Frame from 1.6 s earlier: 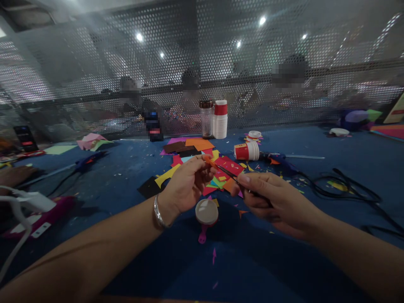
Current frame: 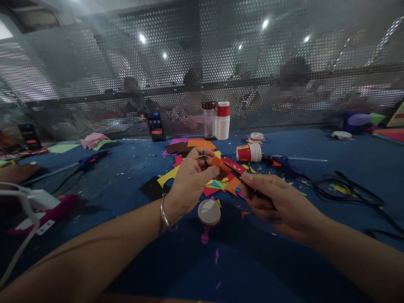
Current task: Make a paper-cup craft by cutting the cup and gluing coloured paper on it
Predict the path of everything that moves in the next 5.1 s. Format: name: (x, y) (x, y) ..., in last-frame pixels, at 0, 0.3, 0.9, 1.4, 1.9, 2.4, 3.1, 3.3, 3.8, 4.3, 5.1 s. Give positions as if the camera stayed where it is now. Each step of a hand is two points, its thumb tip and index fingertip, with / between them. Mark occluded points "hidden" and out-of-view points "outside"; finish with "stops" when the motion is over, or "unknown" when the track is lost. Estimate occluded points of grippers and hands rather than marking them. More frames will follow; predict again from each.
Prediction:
black thread snips: (246, 185) (247, 185) (247, 185) (241, 182) (241, 182) (240, 181) (243, 171) (243, 176) (249, 177) (248, 178) (238, 198)
small orange paper piece: (215, 162) (217, 163) (219, 167) (221, 171) (222, 173) (224, 176) (230, 181) (230, 183) (234, 183) (232, 182) (215, 170)
left hand: (222, 169)/(212, 156) (224, 171)/(212, 157) (226, 174)/(212, 161) (226, 177)/(214, 164) (226, 180)/(215, 165) (224, 184)/(217, 168) (231, 188)/(232, 175) (233, 191)/(234, 179) (244, 196)/(236, 180) (242, 188)/(233, 177) (220, 179)/(216, 162)
right hand: (242, 173)/(247, 197) (242, 172)/(247, 197) (243, 174)/(249, 199) (239, 175)/(247, 200) (237, 176)/(246, 200) (236, 176)/(246, 198) (234, 177)/(241, 186) (231, 185)/(238, 189) (233, 180)/(237, 184) (233, 180)/(239, 186) (240, 200)/(248, 206)

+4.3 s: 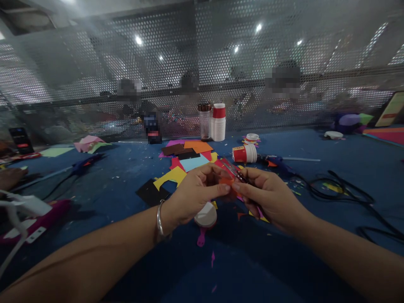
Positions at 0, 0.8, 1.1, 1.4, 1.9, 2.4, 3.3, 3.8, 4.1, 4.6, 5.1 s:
black thread snips: (242, 179) (234, 199) (233, 200) (245, 210) stops
small orange paper piece: (227, 183) (211, 171) (215, 177) (218, 179) (227, 181) (226, 186) (226, 184) (228, 183) (228, 181) stops
left hand: (237, 189)/(227, 179) (215, 181)/(212, 164) (217, 184)/(215, 170) (223, 189)/(220, 172) (232, 188)/(223, 172) (233, 190)/(220, 179) (228, 188)/(218, 181) (230, 190)/(222, 179) (232, 193)/(221, 173) (233, 190)/(220, 174) (229, 188)/(220, 185)
right hand: (228, 182)/(234, 187) (236, 201)/(244, 207) (241, 199)/(251, 207) (235, 196)/(230, 192) (238, 193)/(232, 197) (237, 192)/(233, 197) (236, 190)/(232, 192) (234, 189)/(234, 192) (236, 187)/(235, 192) (236, 187)/(235, 193) (235, 186)/(238, 190)

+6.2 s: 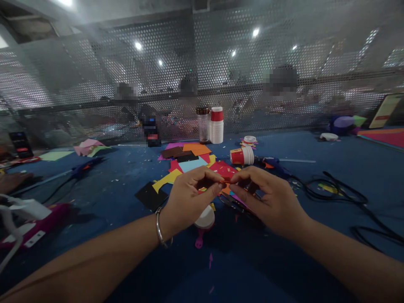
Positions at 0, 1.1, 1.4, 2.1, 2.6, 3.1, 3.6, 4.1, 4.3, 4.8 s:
left hand: (225, 187)/(224, 185) (228, 189)/(221, 184) (228, 189)/(218, 184) (229, 183)/(225, 186) (233, 182)/(225, 190) (235, 186)/(228, 183) (233, 188)/(228, 176) (229, 187)/(222, 166) (224, 179)/(221, 167) (224, 184)/(217, 159)
right hand: (232, 187)/(231, 187) (234, 190)/(233, 194) (232, 191)/(234, 195) (231, 193)/(233, 195) (230, 190)/(233, 194) (234, 187)/(233, 191) (233, 186)/(232, 181) (234, 190)/(232, 191) stops

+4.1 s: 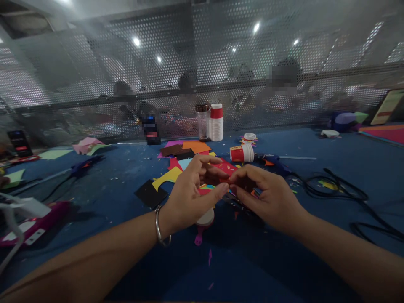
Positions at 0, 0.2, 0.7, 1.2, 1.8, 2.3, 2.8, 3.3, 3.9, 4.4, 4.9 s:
black thread snips: (240, 208) (240, 208) (240, 208) (240, 208) (240, 208) (240, 208) (240, 208) (240, 208) (240, 208) (236, 199) (238, 193)
small orange paper piece: (227, 181) (225, 180) (225, 181) (228, 183) (230, 183) (227, 184) (228, 181) (226, 180) (224, 175) (214, 167) (211, 165)
left hand: (228, 185)/(221, 164) (223, 177)/(220, 165) (224, 182)/(216, 156) (227, 188)/(217, 157) (230, 190)/(217, 159) (226, 187)/(214, 156) (229, 186)/(217, 162) (232, 185)/(219, 168) (222, 175)/(219, 174) (212, 172)/(212, 167) (209, 171)/(210, 163)
right hand: (233, 188)/(231, 188) (233, 188)/(231, 191) (233, 188)/(231, 191) (232, 187)/(235, 190) (233, 187)/(236, 192) (230, 187)/(231, 190) (230, 184)/(232, 189) (230, 181)/(234, 188) (229, 184)/(232, 190) (237, 202)/(239, 206) (234, 178)/(237, 187)

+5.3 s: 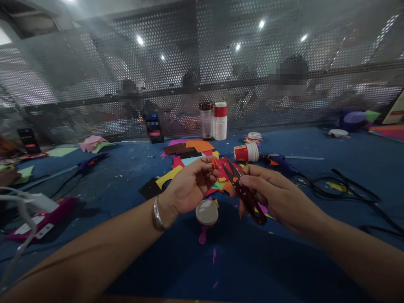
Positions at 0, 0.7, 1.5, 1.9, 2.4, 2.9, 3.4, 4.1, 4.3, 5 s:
black thread snips: (243, 192) (245, 192) (245, 191) (248, 188) (247, 189) (245, 189) (244, 190) (244, 192) (244, 191) (244, 173)
small orange paper piece: (215, 163) (215, 165) (218, 166) (223, 170) (224, 176) (225, 178) (226, 178) (227, 179) stops
left hand: (213, 168)/(213, 161) (212, 168)/(212, 161) (218, 170)/(214, 160) (225, 173)/(214, 158) (234, 177)/(215, 167) (233, 179)/(212, 173) (235, 180)/(210, 178) (232, 182)/(208, 177) (230, 181)/(208, 177) (226, 183)/(213, 175)
right hand: (237, 177)/(239, 189) (235, 181)/(238, 193) (235, 177)/(238, 189) (236, 168)/(240, 189) (235, 172)/(237, 196) (233, 172)/(238, 196) (234, 173)/(239, 196) stops

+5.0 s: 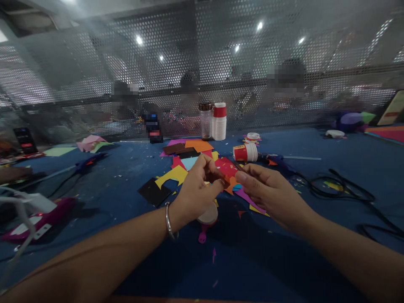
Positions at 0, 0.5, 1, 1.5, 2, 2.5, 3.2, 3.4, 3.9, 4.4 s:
black thread snips: (244, 173) (250, 173) (251, 173) (248, 172) (247, 177) (247, 183) (246, 185) (247, 184) (246, 187) (245, 189)
small orange paper piece: (225, 181) (231, 184) (233, 187) (231, 177) (232, 179) (220, 169) (220, 169) (221, 168) (226, 173) (226, 174)
left hand: (226, 183)/(213, 175) (228, 181)/(224, 173) (239, 191)/(232, 182) (234, 174)/(217, 171) (237, 187)/(230, 173) (222, 171)/(212, 166) (217, 170)/(211, 164) (221, 170)/(208, 166) (232, 176)/(205, 173) (231, 176)/(205, 176)
right hand: (232, 175)/(241, 184) (229, 184)/(237, 185) (235, 186)/(237, 187) (228, 183)/(235, 180) (231, 187)/(238, 191) (239, 166)/(237, 192) (237, 168)/(232, 194) (237, 169)/(232, 195) (236, 171)/(239, 199) (234, 172)/(243, 203)

